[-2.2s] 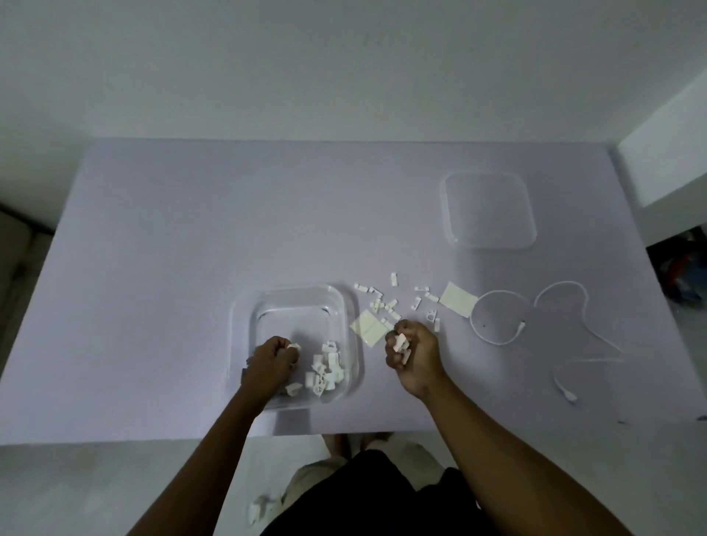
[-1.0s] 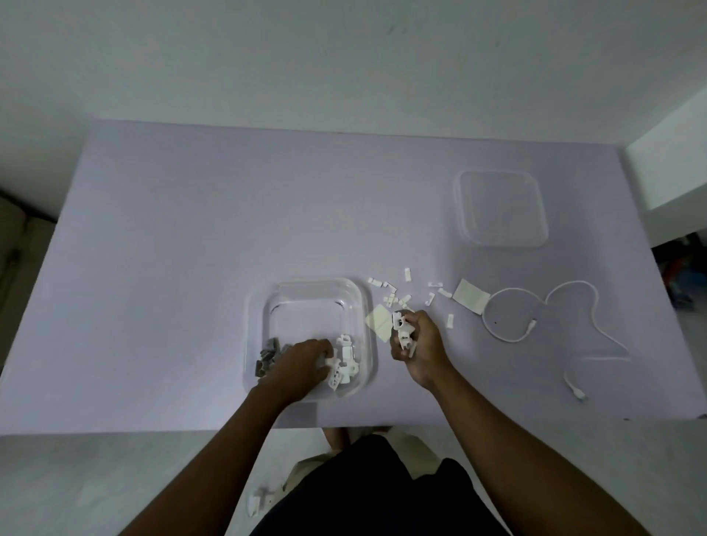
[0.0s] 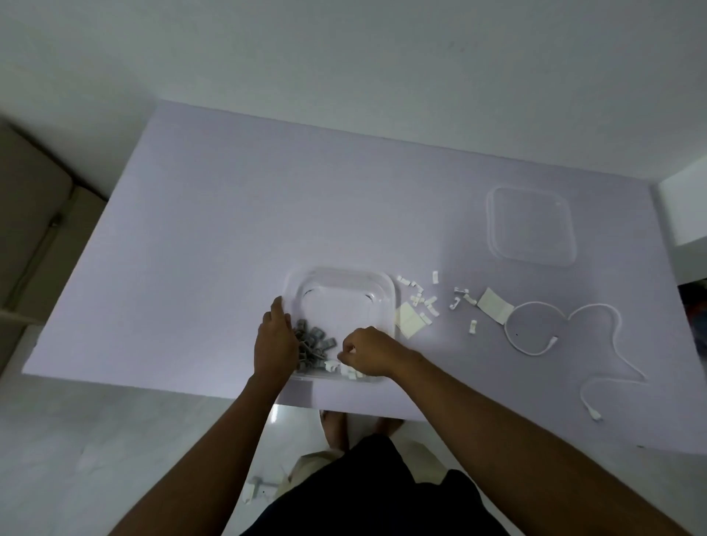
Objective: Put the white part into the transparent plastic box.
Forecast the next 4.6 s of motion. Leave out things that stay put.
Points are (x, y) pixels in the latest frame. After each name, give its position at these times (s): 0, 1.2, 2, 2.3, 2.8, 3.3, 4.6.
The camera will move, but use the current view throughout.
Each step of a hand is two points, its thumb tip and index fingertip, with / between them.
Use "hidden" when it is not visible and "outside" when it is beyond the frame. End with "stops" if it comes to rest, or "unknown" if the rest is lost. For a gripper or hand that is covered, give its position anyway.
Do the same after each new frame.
left hand: (286, 316)/(278, 300) (281, 322)/(274, 302) (445, 306)/(445, 296) (436, 315)/(435, 300) (438, 311)/(436, 308) (443, 301)/(436, 310) (441, 309)/(436, 307)
right hand: (341, 354)/(350, 362) (349, 348)/(350, 331) (466, 335)/(471, 324) (469, 332)/(468, 321) (475, 316)/(469, 307) (474, 298)/(478, 301) (458, 309)/(463, 300)

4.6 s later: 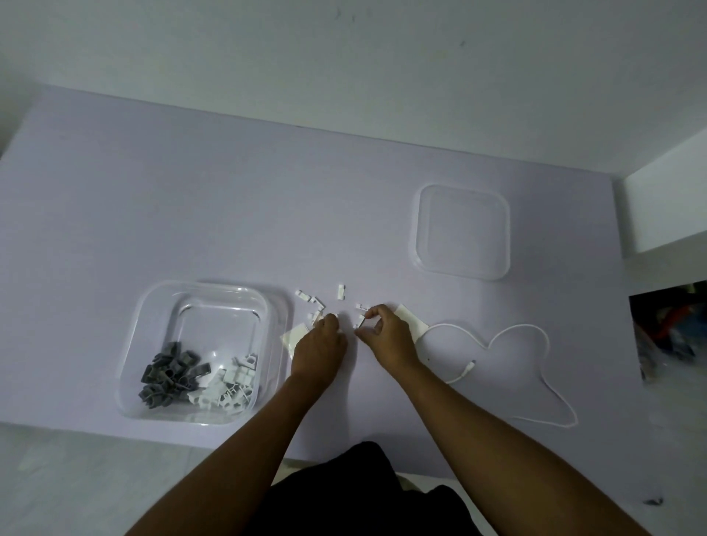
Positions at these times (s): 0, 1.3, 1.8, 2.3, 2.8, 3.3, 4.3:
bunch of small white parts: (363, 315) (370, 307) (370, 307) (403, 339) (389, 325) (386, 331) (380, 342)
left hand: (336, 330)/(333, 327) (341, 322)/(324, 311) (337, 321)/(325, 310) (332, 310)/(330, 326) (325, 296)/(301, 296) (329, 299)/(314, 298) (330, 296)/(329, 296)
right hand: (357, 330)/(365, 320) (358, 311)/(366, 300) (365, 304)/(372, 310) (392, 312)/(407, 332) (384, 300)/(384, 311) (338, 305)/(345, 282) (365, 324)/(368, 342)

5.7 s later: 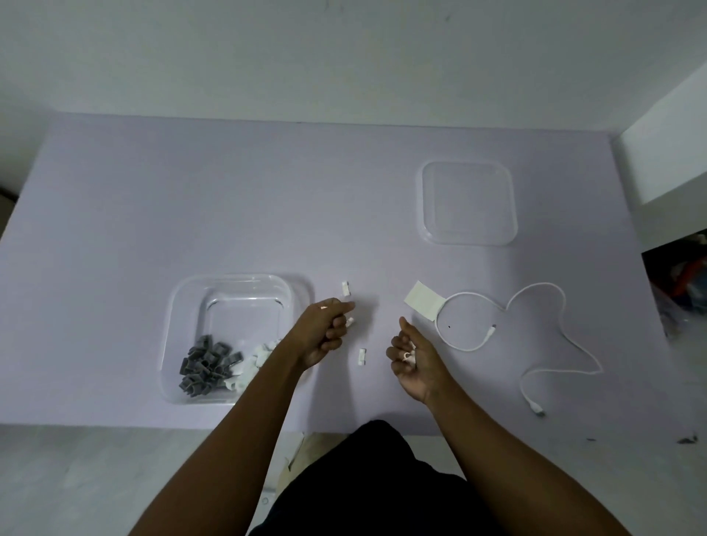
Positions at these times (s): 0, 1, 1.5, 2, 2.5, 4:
bunch of small white parts: (409, 356) (370, 354) (383, 318) hidden hidden (217, 314)
bunch of small white parts: (327, 312) (321, 296) (319, 289) hidden hidden (219, 306)
left hand: (352, 306)/(335, 316) (344, 304)/(337, 312) (320, 286)/(314, 295) (259, 293)/(255, 307) (218, 300)/(214, 303) (171, 280)/(197, 294)
right hand: (398, 320)/(409, 339) (357, 368)/(362, 348) (370, 299)/(371, 310) (341, 285)/(352, 284) (337, 295)/(348, 296) (217, 302)/(211, 304)

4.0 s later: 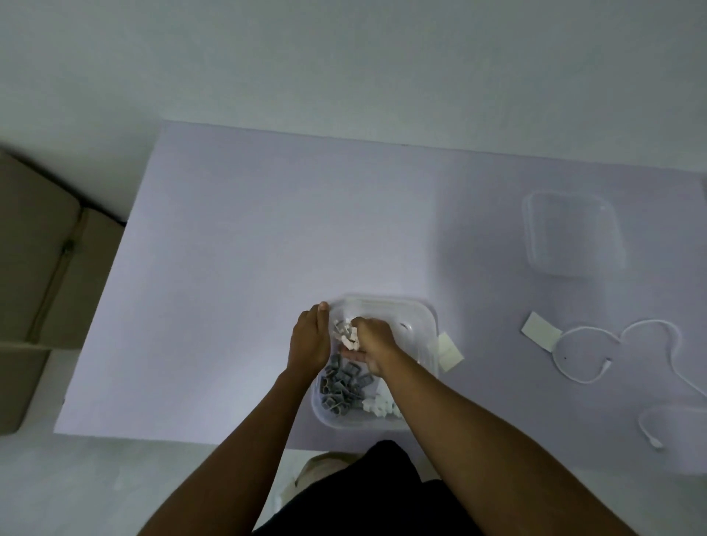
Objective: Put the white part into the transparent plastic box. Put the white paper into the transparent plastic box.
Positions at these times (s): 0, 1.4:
bunch of small white parts: (350, 337) (360, 324)
left hand: (320, 304)/(334, 317) (470, 362)/(465, 342)
right hand: (353, 326)/(344, 327) (529, 356)/(533, 337)

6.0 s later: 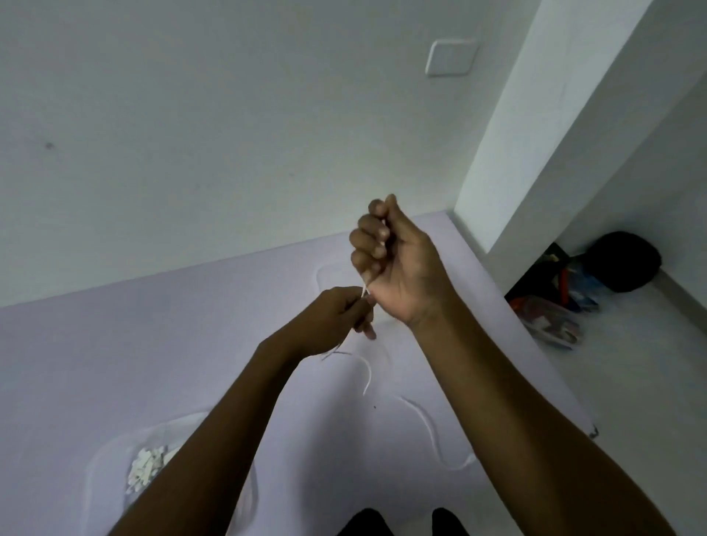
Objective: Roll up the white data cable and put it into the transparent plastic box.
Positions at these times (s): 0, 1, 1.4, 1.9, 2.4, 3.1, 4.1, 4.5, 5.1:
white data cable: (365, 292) (375, 200) (322, 217) (339, 212) (386, 188) (347, 281) (24, 385) outside (60, 380)
left hand: (370, 298)/(367, 323) (353, 244)/(315, 271) (307, 186)/(299, 222) (344, 207)/(327, 237) (356, 245)/(349, 278) (317, 250)/(334, 256) outside outside (25, 388)/(18, 389)
right hand: (382, 200)/(375, 218) (392, 127)/(379, 143) (329, 181)/(344, 240) (341, 193)/(349, 236) (410, 132)/(387, 161) (351, 286)/(355, 307) outside/(34, 377) outside (54, 379)/(32, 397)

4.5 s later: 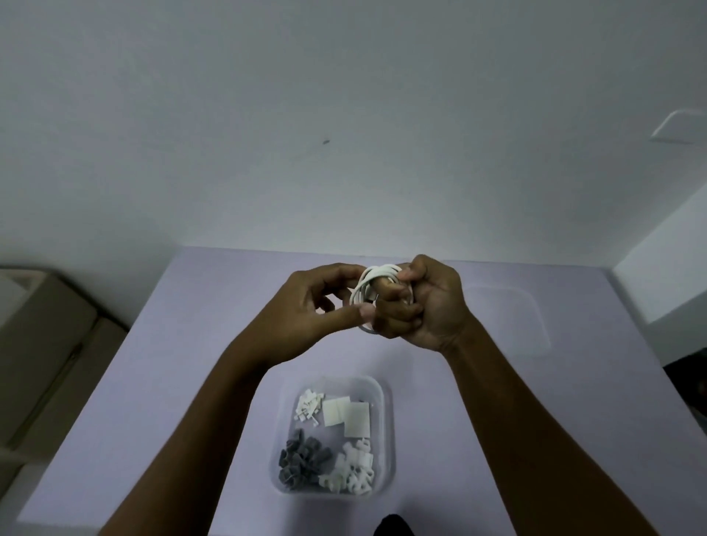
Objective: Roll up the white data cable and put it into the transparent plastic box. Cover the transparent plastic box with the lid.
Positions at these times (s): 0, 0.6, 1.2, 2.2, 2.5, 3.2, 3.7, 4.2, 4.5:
white data cable: (379, 291) (359, 310) (335, 341) (328, 421) (328, 431) hidden hidden (343, 411) hidden
transparent plastic lid: (506, 320) (506, 320) (506, 320) (506, 320) (506, 320) (506, 320) (501, 319) (490, 336) (460, 345)
left hand: (366, 305)/(373, 282) (343, 308)/(338, 307) (325, 345)/(323, 336) (318, 416)/(315, 411) (311, 423)/(314, 426) (423, 332)/(419, 333) (474, 310)/(456, 311) (462, 321)/(442, 323) (423, 320)/(410, 327)
right hand: (390, 281)/(397, 295) (358, 309)/(347, 316) (342, 334)/(338, 330) (334, 417)/(342, 426) (335, 428)/(340, 435) (466, 343)/(461, 348) (535, 324)/(545, 321) (523, 341)/(527, 350) (496, 348)/(508, 364)

